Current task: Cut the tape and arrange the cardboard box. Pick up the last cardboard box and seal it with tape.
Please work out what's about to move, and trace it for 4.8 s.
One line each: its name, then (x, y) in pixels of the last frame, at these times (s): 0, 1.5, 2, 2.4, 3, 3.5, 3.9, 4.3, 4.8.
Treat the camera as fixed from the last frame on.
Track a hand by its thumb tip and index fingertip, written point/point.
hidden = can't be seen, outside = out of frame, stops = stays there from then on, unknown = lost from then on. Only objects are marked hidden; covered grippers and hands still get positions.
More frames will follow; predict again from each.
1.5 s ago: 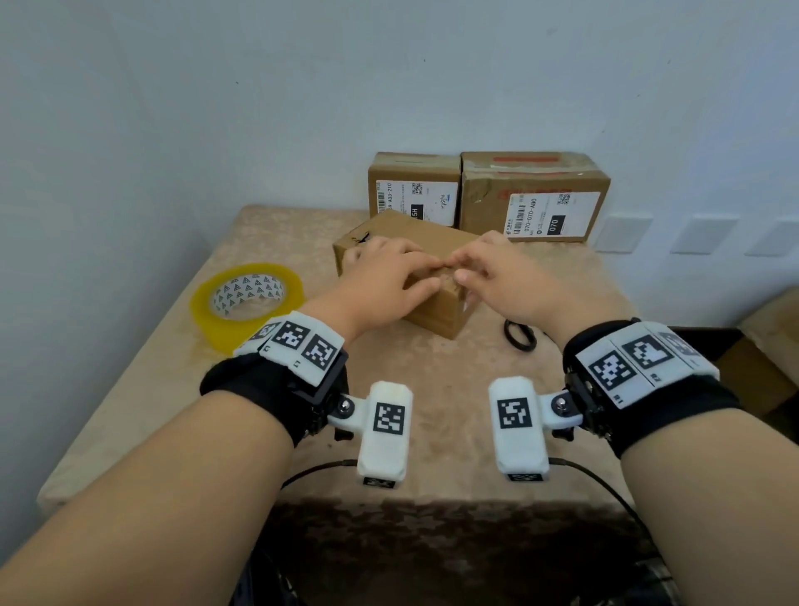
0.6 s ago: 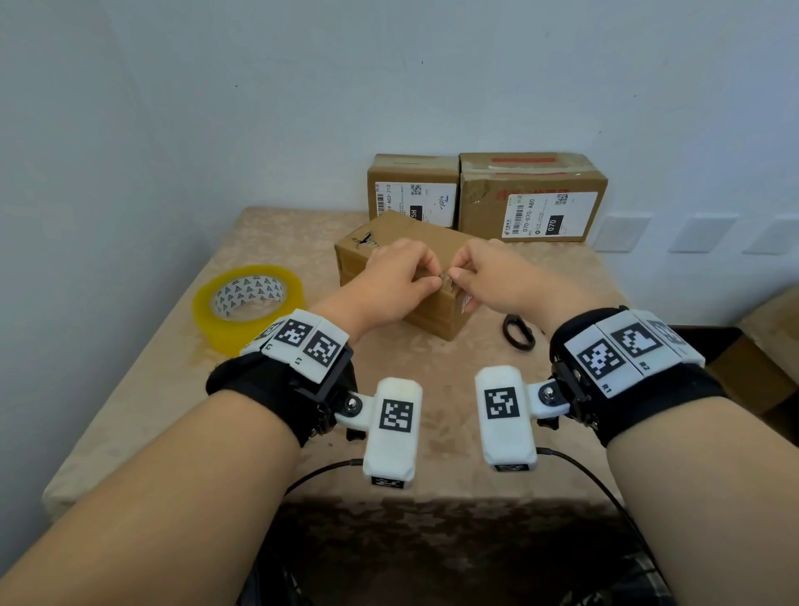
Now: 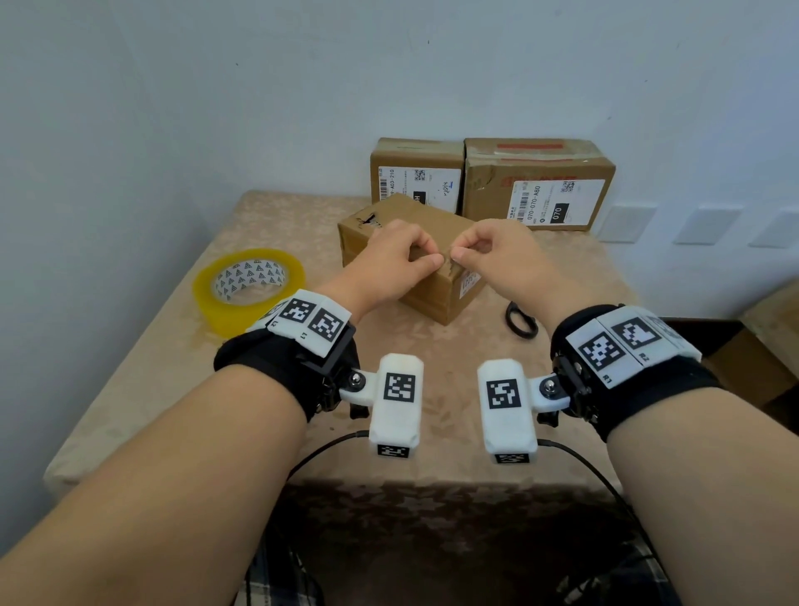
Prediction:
small brown cardboard box with a torn hole: (416, 254) (416, 254) (416, 254) (416, 254) (416, 254) (416, 254) (416, 254) (416, 254) (414, 233)
yellow roll of packing tape: (250, 290) (273, 270) (328, 283) (427, 297) (502, 305) (493, 301) (483, 304) (471, 299) (468, 298)
left hand: (443, 260)/(438, 260) (315, 237)/(295, 196) (337, 205)/(330, 223) (372, 232)/(372, 241) (414, 206)/(421, 223) (402, 221)/(400, 242) (412, 214)/(399, 236) (420, 212)/(395, 224) (415, 225)/(387, 222)
right hand: (452, 251)/(449, 256) (382, 219)/(377, 217) (336, 256)/(334, 230) (403, 218)/(404, 242) (450, 236)/(483, 254) (462, 228)/(472, 248) (456, 235)/(469, 253) (446, 225)/(455, 245) (448, 229)/(456, 247)

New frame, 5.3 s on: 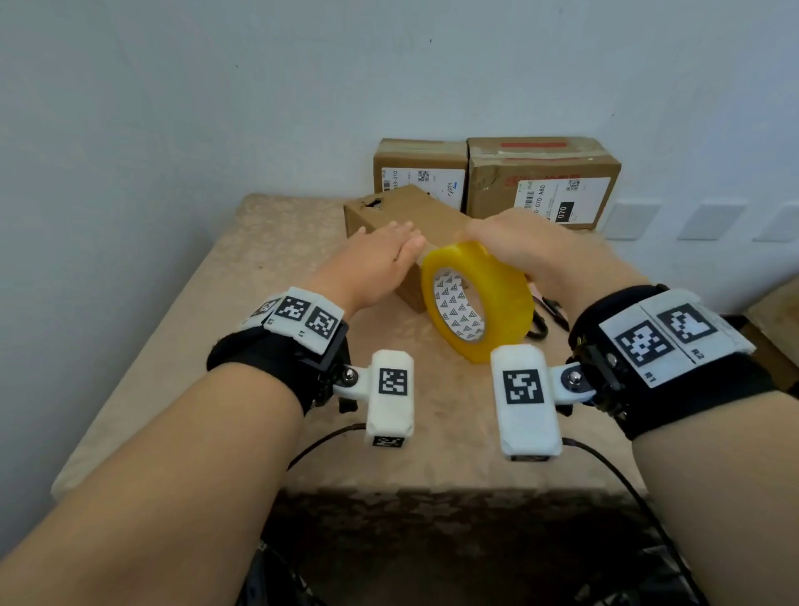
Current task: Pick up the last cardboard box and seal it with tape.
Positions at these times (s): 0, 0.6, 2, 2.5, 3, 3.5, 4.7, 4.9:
small brown cardboard box with a torn hole: (418, 240) (433, 245) (451, 227) (442, 240) (408, 246) (418, 256) (445, 260) (452, 256)
yellow roll of packing tape: (476, 301) (505, 329) (465, 316) (352, 294) (299, 292) (287, 288) (280, 302) (292, 291)
left hand: (417, 238)/(418, 226) (444, 258)/(428, 234) (452, 208)/(436, 222) (390, 264)/(401, 237) (338, 253)/(345, 238) (323, 248)/(336, 231) (327, 258)/(325, 246) (334, 246)/(332, 231)
right hand: (454, 228)/(464, 246) (487, 251)/(489, 268) (465, 246)/(464, 257) (436, 272)/(423, 233) (368, 260)/(403, 238) (352, 267)/(347, 244) (365, 245)/(376, 231) (375, 240)/(389, 225)

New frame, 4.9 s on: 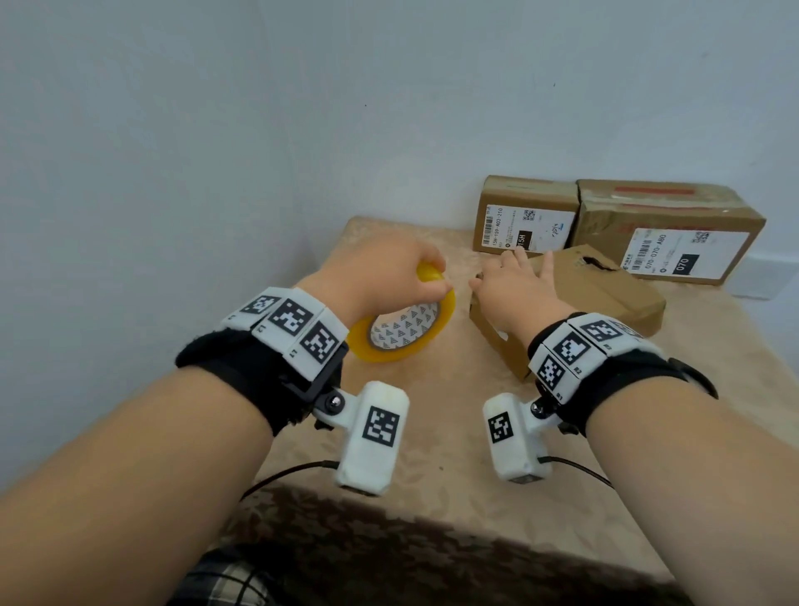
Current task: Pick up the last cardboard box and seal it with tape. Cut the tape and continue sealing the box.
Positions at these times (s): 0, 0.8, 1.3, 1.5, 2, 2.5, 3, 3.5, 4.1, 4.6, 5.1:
yellow roll of packing tape: (402, 317) (405, 310) (406, 307) (414, 318) (419, 322) (415, 325) (404, 312) (387, 310) (456, 312) (471, 337) (457, 328)
black-handled scissors: (689, 372) (683, 388) (695, 381) (746, 344) (553, 344) (532, 351) (558, 370) (489, 349) (555, 352) stops
left hand: (450, 281)/(444, 265) (455, 299)/(464, 275) (461, 290)/(461, 277) (467, 286)/(465, 276) (457, 274)/(440, 270) (467, 287)/(433, 302) (455, 290)/(429, 294) (419, 275)/(407, 284) (502, 287)/(501, 295) (496, 284)/(491, 293) (496, 287)/(493, 301)
right hand: (479, 275)/(491, 260) (669, 363)/(671, 371) (699, 364)/(696, 352) (735, 338)/(741, 311) (512, 312)/(528, 364) (489, 324)/(525, 368) (521, 344)/(541, 397) (466, 323)/(475, 371) (529, 314)/(527, 370) (522, 334)/(528, 359) (531, 346)/(542, 369)

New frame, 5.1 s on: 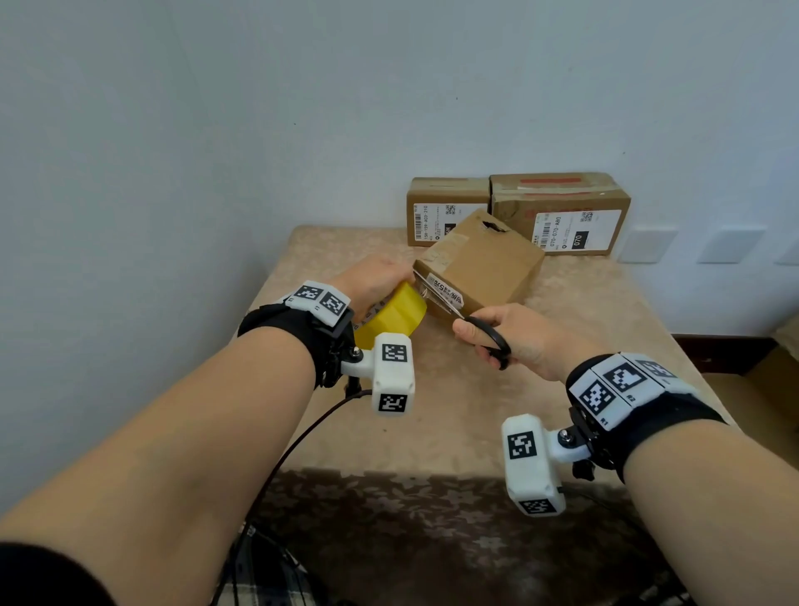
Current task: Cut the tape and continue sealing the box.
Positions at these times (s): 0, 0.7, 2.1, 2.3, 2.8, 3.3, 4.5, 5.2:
yellow roll of packing tape: (390, 315) (387, 315) (366, 297) (361, 296) (375, 304) (390, 313) (386, 290) (405, 291)
black-handled scissors: (472, 325) (476, 315) (475, 350) stops
left hand: (418, 276)/(417, 288) (411, 275)/(411, 293) (374, 240)/(369, 247) (368, 240)/(360, 247) (398, 251)/(385, 254) (425, 263)/(419, 265) (422, 244)/(395, 269) (442, 273)/(449, 256)
right hand: (447, 321)/(459, 339) (456, 306)/(466, 335) (433, 269)/(437, 248) (447, 287)/(437, 243) (465, 292)/(450, 260) (445, 268)/(443, 250) (454, 232)/(465, 254) (486, 244)/(504, 272)

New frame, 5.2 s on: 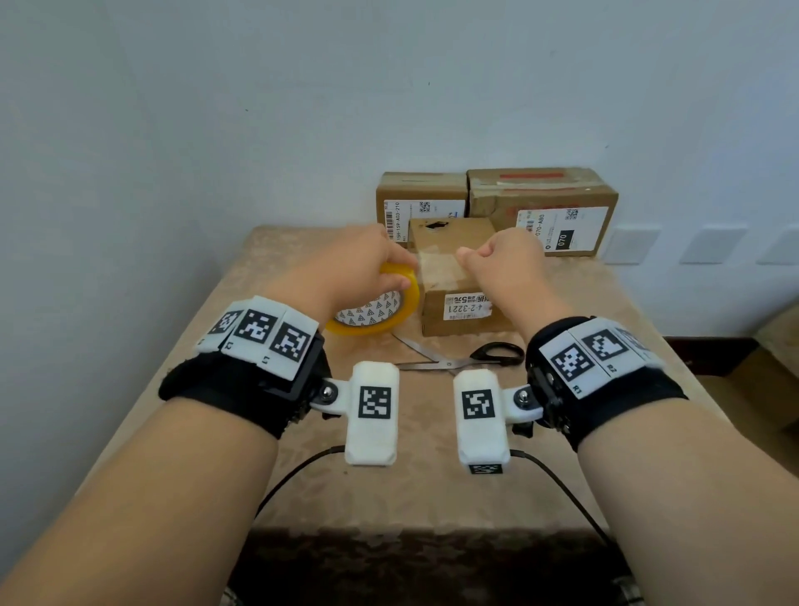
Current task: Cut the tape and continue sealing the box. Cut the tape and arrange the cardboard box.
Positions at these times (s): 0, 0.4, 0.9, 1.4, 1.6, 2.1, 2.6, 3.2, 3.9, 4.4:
yellow roll of packing tape: (371, 300) (373, 304) (371, 300) (351, 308) (349, 307) (362, 300) (371, 298) (368, 303) (365, 301) (357, 305)
black-handled scissors: (458, 362) (458, 362) (458, 362) (458, 362) (458, 362) (458, 362) (458, 362) (498, 376) (436, 246) (437, 251)
left hand: (414, 278)/(422, 258) (415, 282)/(424, 268) (409, 289)/(407, 251) (390, 294)/(400, 271) (389, 294)/(401, 261) (388, 290)/(392, 249) (386, 284)/(391, 240) (382, 288)/(395, 251) (399, 288)/(396, 253) (395, 291)/(406, 267)
right hand: (465, 244)/(486, 275) (456, 262)/(471, 281) (431, 301)/(440, 259) (443, 289)/(438, 260) (420, 259)/(437, 280) (432, 279)/(449, 250) (463, 278)/(451, 272) (524, 390)/(502, 343) (428, 273)/(460, 254) (434, 280)/(459, 255)

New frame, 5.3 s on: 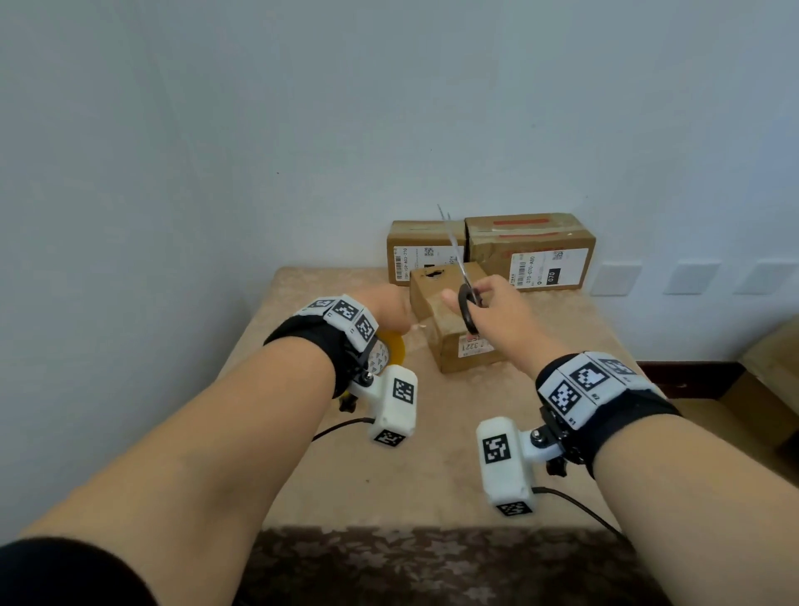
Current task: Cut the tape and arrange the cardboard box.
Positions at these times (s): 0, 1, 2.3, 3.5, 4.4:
small brown cardboard box with a torn hole: (458, 317) (458, 317) (458, 317) (437, 323) (445, 318)
yellow roll of packing tape: (381, 354) (363, 347) (349, 352) (330, 352) (333, 355)
black-handled scissors: (464, 284) (449, 402) (421, 379) (432, 407) (432, 407)
left hand: (403, 324)/(398, 327) (397, 327)/(387, 325) (388, 323)/(378, 322) (358, 305)/(357, 314) (360, 317)/(360, 317)
right hand: (441, 292)/(463, 295) (419, 402)/(444, 426) (400, 364)/(410, 400) (425, 303)/(441, 330) (367, 321)/(366, 327)

